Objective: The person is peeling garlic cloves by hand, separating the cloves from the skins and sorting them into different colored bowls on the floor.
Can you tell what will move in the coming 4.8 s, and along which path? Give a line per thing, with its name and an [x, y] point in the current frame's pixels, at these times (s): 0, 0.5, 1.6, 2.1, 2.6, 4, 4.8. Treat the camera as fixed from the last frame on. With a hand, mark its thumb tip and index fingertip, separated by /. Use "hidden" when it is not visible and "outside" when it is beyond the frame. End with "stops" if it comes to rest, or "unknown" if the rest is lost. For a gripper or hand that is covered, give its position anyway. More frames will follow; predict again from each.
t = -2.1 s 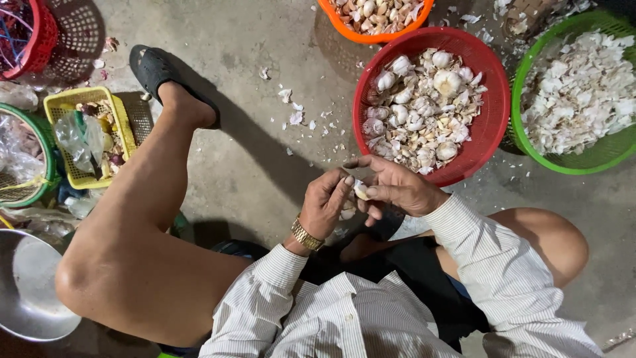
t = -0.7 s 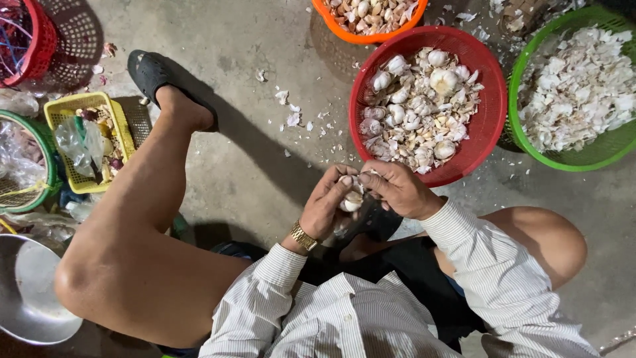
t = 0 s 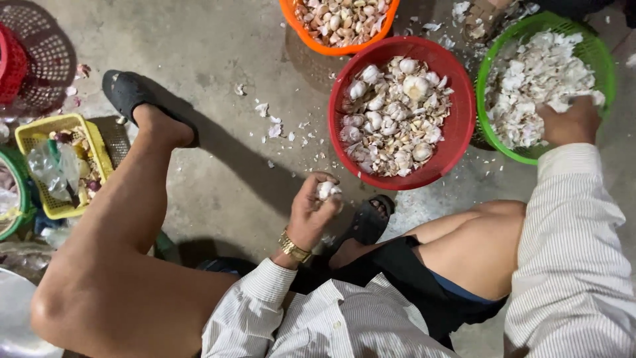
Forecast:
partly split garlic bulb: [326, 191] [336, 205] [323, 195] [327, 199] [325, 201] [319, 201] [310, 193]
handful of garlic cloves: hidden hidden hidden [344, 194] [343, 192] hidden [356, 140]
left hand: [339, 201]/[335, 181] [360, 217]/[343, 172] [320, 183]/[326, 178] [312, 179]/[329, 183] [314, 176]/[320, 185] [333, 198]/[327, 188] [299, 170]/[306, 181]
right hand: [538, 106]/[561, 103] [335, 204]/[354, 205] [348, 177]/[344, 182] [344, 176]/[334, 188] [325, 190]/[328, 191] [331, 180]/[339, 194] [364, 112]/[352, 119]

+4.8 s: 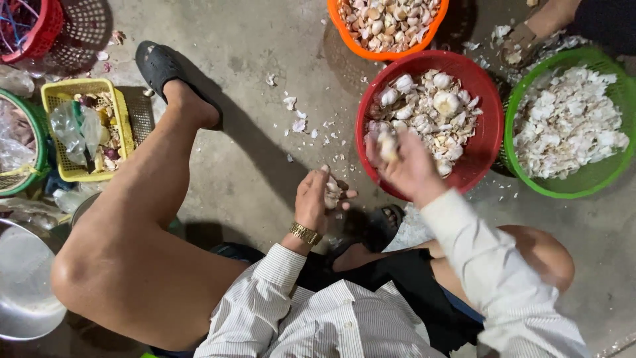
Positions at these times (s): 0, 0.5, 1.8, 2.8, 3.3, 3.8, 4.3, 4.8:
partly split garlic bulb: [333, 191] [343, 182] [345, 191] hidden hidden hidden [346, 179] [345, 183]
left hand: [326, 167]/[331, 179] [334, 167]/[349, 169] [336, 177]/[350, 179] [384, 158]/[386, 139] [433, 197]/[429, 190] [415, 187]/[418, 170] [340, 167]/[354, 164] [338, 175]/[350, 173]
right hand: [402, 120]/[387, 125] [357, 176]/[357, 178] [351, 184]/[346, 190] [421, 169]/[407, 163] [321, 272]/[309, 256] [370, 259]/[359, 246] [343, 184]/[349, 181] [352, 184]/[349, 182]

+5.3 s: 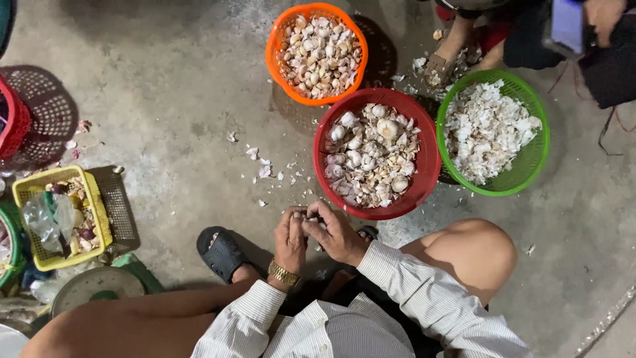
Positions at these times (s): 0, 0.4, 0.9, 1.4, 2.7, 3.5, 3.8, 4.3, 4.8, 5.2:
partly split garlic bulb: [307, 221] [306, 222] [304, 223] [305, 216] [305, 215] [298, 209] [302, 204] [316, 208] stops
handful of garlic cloves: hidden hidden hidden hidden [326, 219] [325, 129] hidden hidden hidden hidden
left hand: [297, 215]/[310, 212] [296, 216]/[311, 212] [288, 210]/[303, 212] [316, 216]/[309, 209] [299, 215]/[303, 208] [287, 202]/[298, 192] [297, 205]/[304, 191] [316, 213]/[315, 194] [316, 214]/[313, 196] [311, 216]/[311, 207]
right hand: [302, 227]/[309, 221] [309, 220]/[310, 224] [314, 214]/[305, 217] [322, 194]/[319, 208] [325, 205]/[314, 205] [345, 119]/[333, 117] [310, 196]/[310, 192] [322, 210]/[318, 202] [320, 215]/[320, 201] [320, 217]/[319, 204]

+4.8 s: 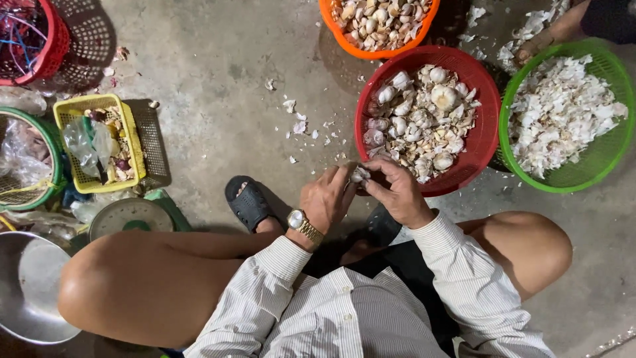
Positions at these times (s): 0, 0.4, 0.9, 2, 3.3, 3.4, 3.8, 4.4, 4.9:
left hand: [356, 183]/[356, 164] [351, 184]/[351, 175] [354, 179]/[352, 170] [343, 175]/[345, 176] [352, 185]/[354, 173] [351, 186]/[352, 173] [348, 182]/[349, 173] [346, 173]/[354, 170] [333, 156]/[356, 152]
right hand: [361, 184]/[363, 170] [360, 187]/[361, 173] [361, 181]/[359, 168] [351, 195]/[356, 180] [355, 180]/[359, 169] [352, 179]/[357, 170] [358, 176]/[358, 169] [368, 165]/[368, 178] [534, 146]/[532, 133]

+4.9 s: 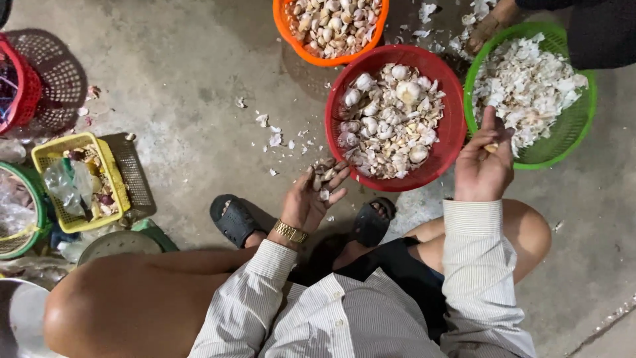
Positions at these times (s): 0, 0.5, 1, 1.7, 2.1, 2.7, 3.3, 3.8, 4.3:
partly split garlic bulb: [324, 181] [327, 191] [331, 188] [335, 179] [346, 176] [358, 173] hidden hidden hidden
handful of garlic cloves: [490, 148] [340, 182] [347, 178] [378, 165] [383, 167] [425, 161] [394, 157] [379, 174] [362, 78]
left hand: [308, 166]/[331, 159] [319, 176]/[336, 170] [344, 187]/[340, 176] [328, 159]/[345, 156] [314, 146]/[353, 146] [325, 141]/[366, 135] [359, 134]/[382, 130] [375, 149]/[377, 153] [313, 158]/[317, 157]
right hand: [499, 131]/[495, 119] [339, 187]/[336, 175] [347, 176]/[346, 178] [382, 158]/[367, 153] [383, 169]/[366, 145] [406, 150]/[403, 142] [394, 149]/[388, 151] [379, 153]/[372, 155] [412, 97]/[402, 105]

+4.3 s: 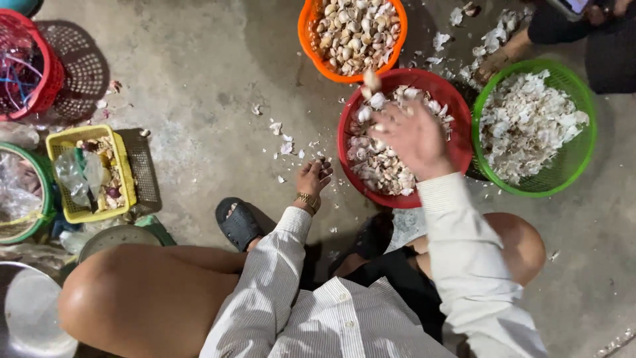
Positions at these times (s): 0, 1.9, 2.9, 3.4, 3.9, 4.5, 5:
large whole garlic bulb: [414, 101] [414, 101] [417, 105] [410, 130] [409, 143] [349, 187] [344, 182]
red plastic basket of garlic: [404, 138] [404, 138] [404, 138] [404, 128] [384, 142] [373, 149] [373, 149]
left hand: [318, 162]/[322, 160] [341, 162]/[341, 159] [355, 192]/[354, 190] [351, 175]/[340, 170] [328, 165]/[309, 155] [343, 170]/[345, 169] [351, 182]/[343, 171]
right hand: [420, 103]/[410, 110] [599, 342]/[597, 324] [417, 122]/[426, 101] [400, 136]/[415, 125] [400, 139]/[406, 132] [358, 187]/[362, 181] [357, 195]/[350, 182]

